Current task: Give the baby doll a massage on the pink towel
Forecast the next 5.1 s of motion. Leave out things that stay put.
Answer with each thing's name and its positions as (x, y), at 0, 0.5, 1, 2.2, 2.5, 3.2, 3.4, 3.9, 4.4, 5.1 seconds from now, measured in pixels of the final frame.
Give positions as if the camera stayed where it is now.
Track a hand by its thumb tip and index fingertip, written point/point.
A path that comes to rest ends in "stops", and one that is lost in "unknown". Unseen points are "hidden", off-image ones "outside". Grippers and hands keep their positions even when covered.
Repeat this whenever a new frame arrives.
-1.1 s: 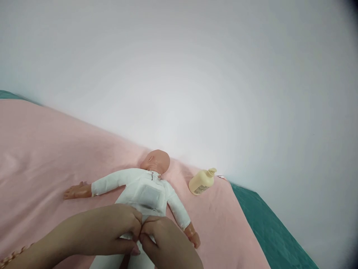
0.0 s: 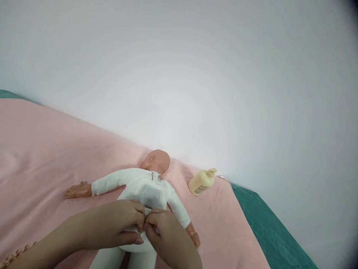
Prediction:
left hand: (134, 239)/(137, 243) (134, 232)/(140, 236) (137, 227)/(141, 230) (144, 200)/(152, 193) (145, 193)/(152, 186) (147, 190)/(151, 182) (147, 191)/(151, 182) (147, 191)/(151, 182) (148, 192)/(152, 181) (152, 207)/(141, 214)
right hand: (151, 228)/(140, 242) (154, 222)/(145, 237) (153, 216)/(144, 227) (156, 193)/(150, 191) (157, 190)/(151, 187) (156, 187)/(150, 185) (156, 186)/(150, 186) (154, 187)/(150, 184) (156, 188)/(152, 183) (148, 208)/(142, 222)

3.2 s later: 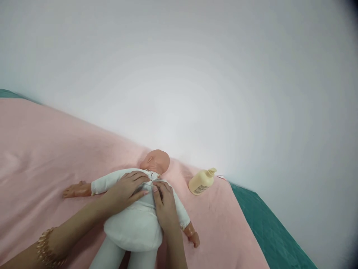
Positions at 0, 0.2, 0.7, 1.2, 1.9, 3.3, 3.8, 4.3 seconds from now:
left hand: (147, 190)/(151, 182) (147, 190)/(151, 182) (147, 191)/(151, 181) (148, 192)/(152, 181) (152, 206)/(141, 213) unknown
right hand: (156, 186)/(150, 184) (156, 186)/(150, 185) (154, 186)/(150, 184) (156, 188)/(152, 183) (148, 207)/(142, 221) (139, 240)/(129, 255) (142, 232)/(141, 250) (146, 225)/(144, 241)

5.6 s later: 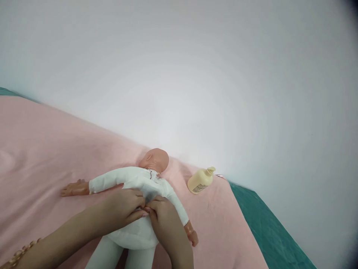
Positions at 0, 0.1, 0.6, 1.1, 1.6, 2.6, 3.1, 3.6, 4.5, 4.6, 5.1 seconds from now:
left hand: (145, 210)/(141, 217) (145, 210)/(140, 217) (145, 197)/(149, 196) (144, 199)/(150, 192) (145, 199)/(152, 190) (144, 199)/(152, 186) (145, 198)/(152, 186) (146, 198)/(151, 184) (146, 195)/(152, 178) stops
right hand: (150, 209)/(141, 223) (149, 208)/(141, 223) (154, 196)/(146, 196) (154, 196)/(147, 190) (152, 196)/(148, 187) (150, 194)/(147, 187) (151, 193)/(147, 187) (150, 193)/(149, 183) (152, 187)/(151, 180) stops

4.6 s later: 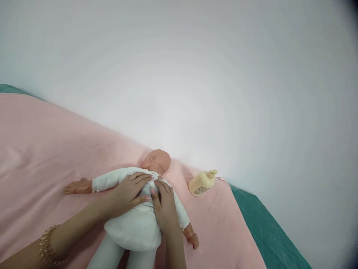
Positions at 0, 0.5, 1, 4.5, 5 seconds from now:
left hand: (148, 195)/(153, 179) (147, 195)/(153, 177) (149, 198)/(155, 179) (136, 225)/(145, 215) unknown
right hand: (153, 188)/(152, 181) (153, 188)/(152, 180) (155, 189)/(153, 181) (149, 210)/(138, 221) (147, 208)/(136, 216)

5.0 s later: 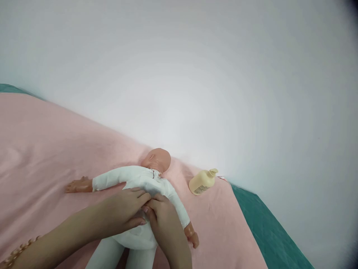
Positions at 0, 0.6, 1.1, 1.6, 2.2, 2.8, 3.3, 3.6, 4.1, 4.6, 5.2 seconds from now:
right hand: (147, 208)/(136, 216) (153, 194)/(145, 193) (150, 192)/(148, 185) (147, 192)/(147, 184) (153, 189)/(149, 182) (152, 190)/(150, 180) stops

